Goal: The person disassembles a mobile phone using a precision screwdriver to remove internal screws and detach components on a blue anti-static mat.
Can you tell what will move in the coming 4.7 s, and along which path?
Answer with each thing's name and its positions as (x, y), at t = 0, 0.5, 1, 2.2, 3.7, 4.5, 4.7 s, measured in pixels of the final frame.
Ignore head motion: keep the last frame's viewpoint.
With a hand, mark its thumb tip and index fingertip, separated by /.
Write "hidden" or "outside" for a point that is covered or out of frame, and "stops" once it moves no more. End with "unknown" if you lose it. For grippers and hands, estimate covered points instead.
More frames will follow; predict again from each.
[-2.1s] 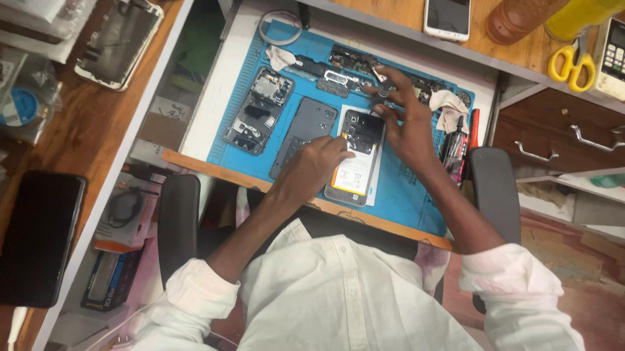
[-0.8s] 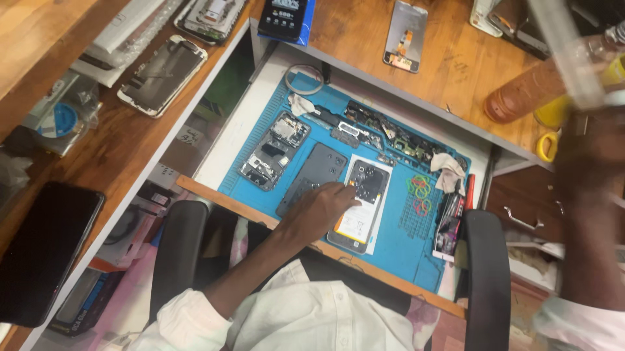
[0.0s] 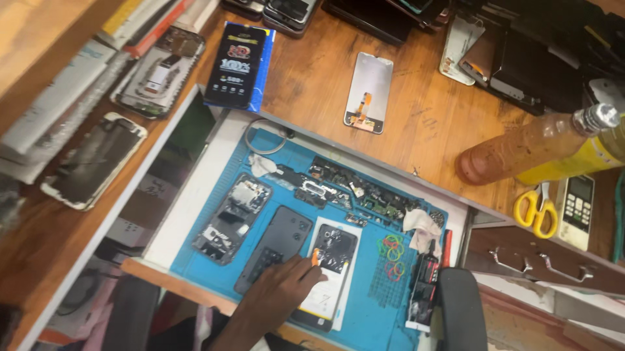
silver precision screwdriver: hidden hidden hidden (365, 262) (364, 270) (359, 270) (383, 252)
left hand: (314, 288)/(319, 277) (314, 294)/(321, 280) (330, 289)/(316, 284) (320, 275)/(316, 268) (318, 279)/(315, 269) (310, 275)/(309, 269) (305, 270)/(304, 266)
right hand: (500, 150)/(525, 131) (485, 146)/(517, 124) (481, 164)/(523, 142) (357, 264)/(387, 240) (347, 270)/(385, 251) (343, 272)/(380, 249) (366, 251)/(407, 232)

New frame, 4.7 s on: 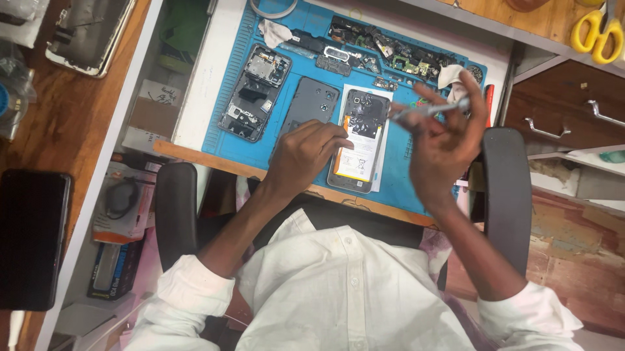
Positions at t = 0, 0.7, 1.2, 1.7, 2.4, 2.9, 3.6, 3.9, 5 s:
silver precision screwdriver: (432, 109) (431, 76) (429, 78) (429, 79) (411, 85) (409, 83) (404, 83) (422, 77) (383, 113)
left hand: (345, 144)/(343, 139) (352, 157)/(347, 149) (352, 156)/(351, 146) (354, 157)/(353, 146) (353, 158)/(351, 147) (354, 158)/(348, 146) (353, 157)/(348, 144) (354, 159)/(350, 146) (338, 148)/(349, 134)
right hand: (411, 111)/(461, 80) (420, 78)/(457, 45) (418, 81)/(452, 46) (418, 83)/(452, 47) (417, 90)/(415, 49) (397, 89)/(409, 52) (402, 92)/(412, 47) (414, 84)/(450, 40) (381, 114)/(393, 80)

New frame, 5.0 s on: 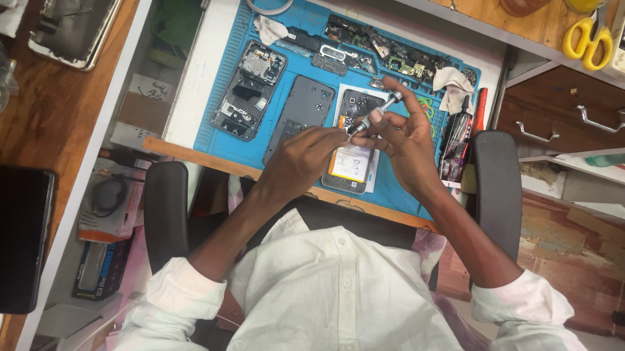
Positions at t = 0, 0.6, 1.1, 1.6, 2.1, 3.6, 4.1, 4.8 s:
silver precision screwdriver: (376, 113) (382, 111) (387, 110) (387, 110) (413, 101) (401, 85) stops
left hand: (331, 149)/(342, 135) (342, 148)/(340, 136) (341, 148)/(342, 132) (341, 146)/(342, 133) (335, 145)/(337, 137) (342, 158)/(344, 147) stops
right hand: (374, 114)/(386, 79) (372, 120)/(405, 69) (377, 118)/(410, 69) (377, 119)/(409, 69) (400, 105)/(439, 64) (411, 94)/(417, 51) (397, 95)/(407, 51) (397, 89)/(402, 48)

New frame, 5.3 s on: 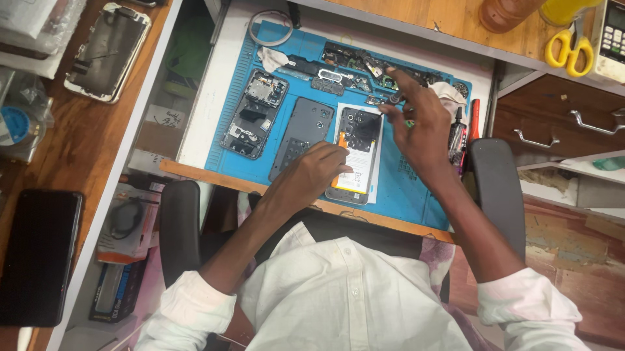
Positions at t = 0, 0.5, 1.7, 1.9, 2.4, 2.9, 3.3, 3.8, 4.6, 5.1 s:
silver precision screwdriver: (393, 99) (390, 100) (386, 125) (377, 130) (374, 134) (404, 106) (412, 105) stops
left hand: (346, 173)/(342, 166) (343, 175)/(345, 168) (342, 155)/(338, 148) (340, 155)/(339, 148) (340, 156)/(340, 151) (342, 157)/(336, 150) (347, 161)/(337, 157) stops
right hand: (388, 106)/(390, 68) (391, 104)/(393, 66) (375, 133)/(405, 90) (370, 138)/(397, 95) (363, 143)/(390, 102) (398, 104)/(424, 76) (407, 103)/(426, 82) (404, 99)/(424, 78) stops

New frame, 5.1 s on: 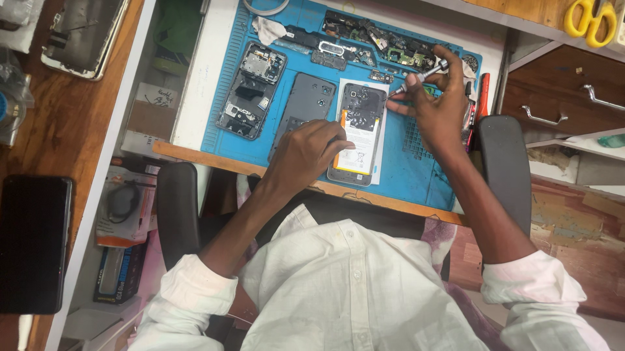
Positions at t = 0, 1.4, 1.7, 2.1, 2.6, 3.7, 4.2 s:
silver precision screwdriver: (419, 79) (400, 82) (402, 76) (411, 80) (417, 85) (406, 93) (416, 94)
left hand: (350, 147)/(338, 141) (352, 147)/(341, 140) (356, 147)/(341, 136) (361, 143)/(349, 128) (389, 121)/(377, 109) (380, 133)/(375, 125) (370, 117)/(365, 107)
right hand: (411, 77)/(438, 47) (405, 91)/(398, 50) (407, 84)/(403, 42) (413, 90)/(413, 41) (409, 90)/(425, 42) (403, 103)/(401, 63) (406, 95)/(438, 49)

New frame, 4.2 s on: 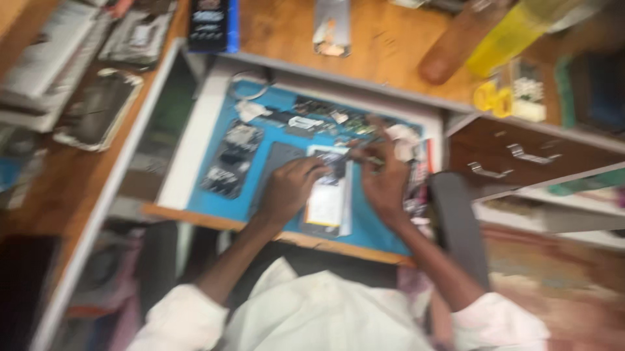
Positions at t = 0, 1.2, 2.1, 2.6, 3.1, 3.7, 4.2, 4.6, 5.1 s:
silver precision screwdriver: (359, 151) (367, 161) (364, 165) (354, 121) (336, 135) (329, 136) (320, 140) (316, 136) (314, 135)
left hand: (327, 173)/(323, 164) (332, 177)/(329, 170) (334, 180)/(331, 168) (317, 176)/(310, 144) (324, 180)/(312, 148) (324, 180)/(312, 149) (323, 179)/(310, 151) (325, 172)/(304, 168) (348, 201)/(331, 196)
right hand: (353, 152)/(369, 117) (362, 168)/(387, 137) (359, 168)/(380, 144) (349, 123)/(363, 90) (334, 139)/(340, 106) (329, 140)/(329, 108) (327, 147)/(311, 118) (319, 145)/(303, 119) (320, 146)/(303, 121)

